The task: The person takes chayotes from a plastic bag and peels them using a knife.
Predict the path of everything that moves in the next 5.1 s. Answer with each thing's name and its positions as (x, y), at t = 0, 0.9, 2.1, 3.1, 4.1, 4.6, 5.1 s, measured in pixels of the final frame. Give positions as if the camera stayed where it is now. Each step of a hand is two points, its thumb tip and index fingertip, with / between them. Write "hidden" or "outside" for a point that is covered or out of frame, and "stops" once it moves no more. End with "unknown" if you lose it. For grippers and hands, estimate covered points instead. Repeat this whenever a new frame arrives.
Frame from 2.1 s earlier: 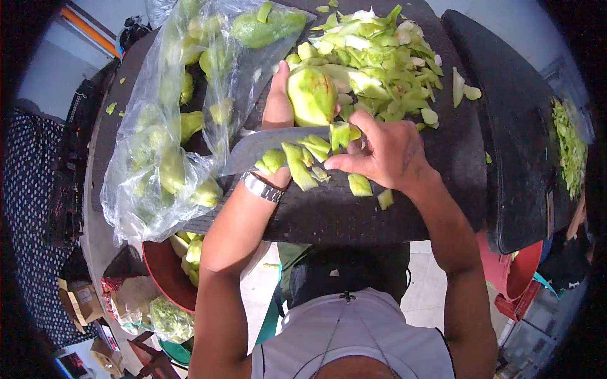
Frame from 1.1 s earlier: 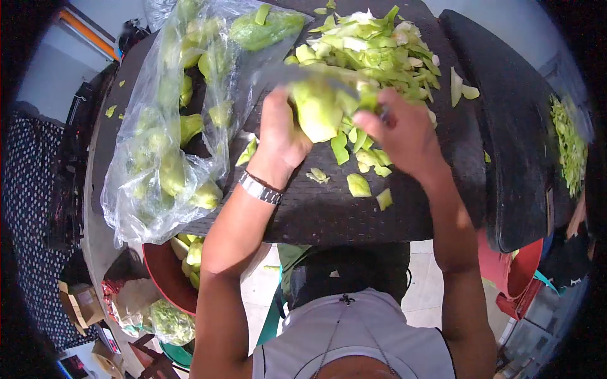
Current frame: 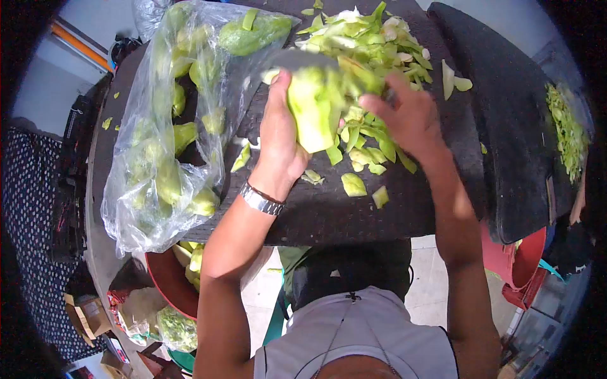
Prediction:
knife with red-brown handle: (322, 64) (309, 105) (351, 54) (317, 64) (382, 132) (369, 189) (357, 54)
peeled chayote: (313, 112) (316, 93) (315, 111) (300, 107) (275, 98) stops
pile of chayote peels: (370, 51) (370, 51) (370, 51) (370, 51) (370, 51) (370, 51) (351, 29)
left hand: (287, 71)/(315, 75) (283, 69)/(333, 82) (287, 67)/(320, 74) (274, 70)/(305, 71) (248, 70)/(278, 69) stops
right hand: (355, 105)/(382, 92) (349, 133)/(371, 104) (375, 84)/(396, 91) (357, 102)/(382, 92) (407, 172)/(434, 161) (398, 197)/(420, 185) (381, 64)/(398, 51)

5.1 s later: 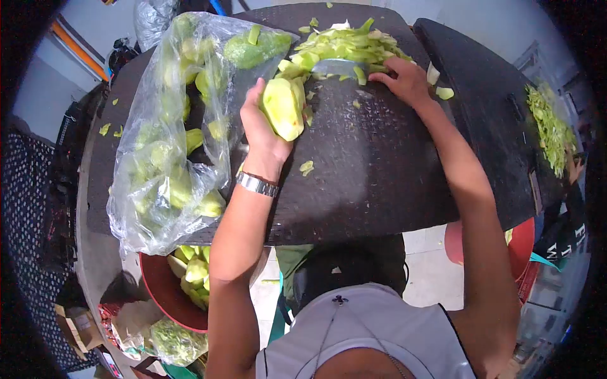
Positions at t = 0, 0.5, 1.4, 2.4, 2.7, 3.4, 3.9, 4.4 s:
knife with red-brown handle: (351, 69) (362, 80) (374, 111) (330, 114) (347, 79) (385, 93) (363, 93) (401, 58)
peeled chayote: (284, 108) (269, 104) (347, 165) (254, 100) (258, 97) (269, 91) (272, 80) (303, 89)
left hand: (259, 80)/(285, 80) (242, 78)/(270, 75) (368, 164)/(379, 118) (229, 71)/(265, 64) (234, 70)/(265, 68) (257, 69)/(272, 66) (268, 72)/(281, 62) (328, 120)/(313, 82)
right hand: (372, 78)/(387, 66) (382, 59)/(398, 70) (398, 138)/(406, 109) (337, 129)/(356, 115) (352, 94)/(376, 87) (395, 121)/(419, 111) (370, 81)/(336, 115) (409, 68)/(402, 81)

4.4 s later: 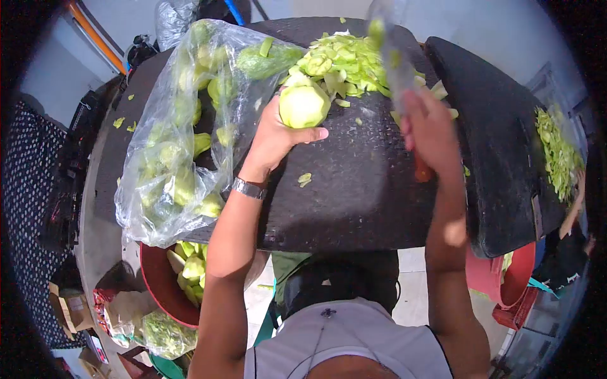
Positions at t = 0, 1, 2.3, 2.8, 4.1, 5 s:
knife with red-brown handle: (400, 78) (360, 95) (332, 112) (348, 116) hidden (393, 170)
peeled chayote: (303, 104) (315, 123) (329, 144) (366, 137) (388, 174) (378, 211)
left hand: (325, 135)/(314, 98) (320, 149)/(323, 110) (341, 163)/(340, 134) (296, 93)/(268, 78) (388, 198)/(392, 149) (385, 232)/(383, 200)
right hand: (406, 88)/(401, 100) (388, 100)/(360, 137) (361, 123)/(341, 180) (384, 143)/(397, 143) (406, 169)/(419, 173) (422, 184)/(418, 197)

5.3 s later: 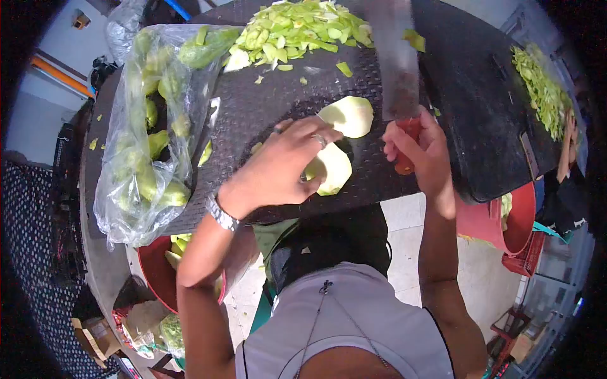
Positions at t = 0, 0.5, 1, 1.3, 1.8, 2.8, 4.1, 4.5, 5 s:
knife with red-brown handle: (400, 81) (467, 42) (338, 8) (274, 51) (260, 87) (311, 12) (288, 124) (276, 114) (290, 81)
peeled chayote: (329, 169) (312, 179) (255, 98) (265, 92) (268, 97) (246, 79) (241, 100) (249, 104) (235, 102)
left hand: (320, 175)/(338, 133) (304, 197)/(312, 164) (268, 97)/(271, 79) (285, 96)/(277, 77) (281, 96)/(269, 74) (223, 69)/(254, 68) (215, 77)/(237, 76) (225, 79)/(263, 79) (200, 87)/(234, 79)
right hand: (395, 122)/(392, 123) (439, 69)/(434, 71) (338, 40)/(344, 33) (299, 71)/(312, 66) (277, 90)/(312, 75) (331, 18)/(337, 51) (291, 136)/(298, 146) (277, 129)/(276, 138) (287, 96)/(287, 108)

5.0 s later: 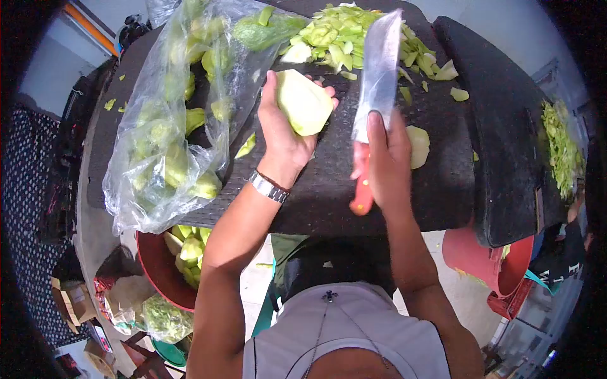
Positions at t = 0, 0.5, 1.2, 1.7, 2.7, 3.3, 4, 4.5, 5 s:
knife with red-brown handle: (376, 99) (298, 134) (285, 112) (317, 77) (365, 81) (358, 148) (352, 134) (351, 133) (373, 81)
peeled chayote: (303, 101) (300, 100) (314, 107) (311, 92) (308, 102) (307, 105) (333, 125) (331, 118) (321, 110)
left hand: (268, 73)/(308, 76) (248, 76)/(305, 74) (269, 90)/(316, 88) (328, 91)/(319, 64) (286, 70)/(323, 76) (286, 69)/(313, 76) (322, 86)/(352, 102) (340, 111)/(351, 104) (282, 76)/(330, 79)
right hand: (371, 115)/(363, 125) (314, 167)/(346, 171) (312, 141)/(332, 139) (345, 87)/(348, 149) (375, 86)/(374, 121) (366, 167)/(364, 174) (357, 147)/(345, 157) (362, 138)/(346, 153) (372, 129)/(381, 140)

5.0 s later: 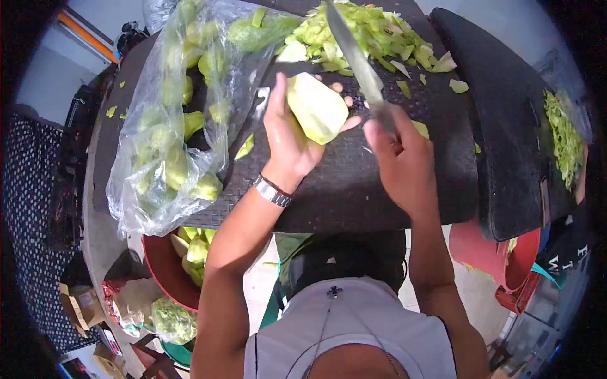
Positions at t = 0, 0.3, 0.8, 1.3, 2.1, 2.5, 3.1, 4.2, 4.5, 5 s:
knife with red-brown handle: (365, 76) (302, 140) (289, 141) (280, 120) (338, 87) (368, 46) (399, 99) (342, 110) (368, 66) (381, 65)
peeled chayote: (316, 108) (305, 106) (299, 109) (311, 113) (306, 95) (275, 96) hidden hidden hidden hidden
peeled chayote half: (417, 133) (417, 133) (417, 133) (417, 133) (417, 133) (417, 133) (405, 143) (366, 94) (352, 94) (342, 83)
left hand: (275, 77)/(323, 76) (258, 81)/(313, 80) (257, 86)/(305, 87) (267, 93)/(311, 88) (315, 103)/(324, 75) (258, 82)/(281, 67) (149, 250)/(137, 237) (367, 112)/(361, 97) (362, 84)/(358, 90) (321, 70)/(337, 75)
right hand: (367, 125)/(377, 135) (319, 174)/(354, 176) (309, 164)/(341, 167) (312, 147)/(335, 141) (359, 78)/(347, 134) (359, 64)/(372, 77) (409, 145)/(420, 135) (362, 132)/(392, 111) (387, 82)/(411, 95) (405, 60)/(416, 84)

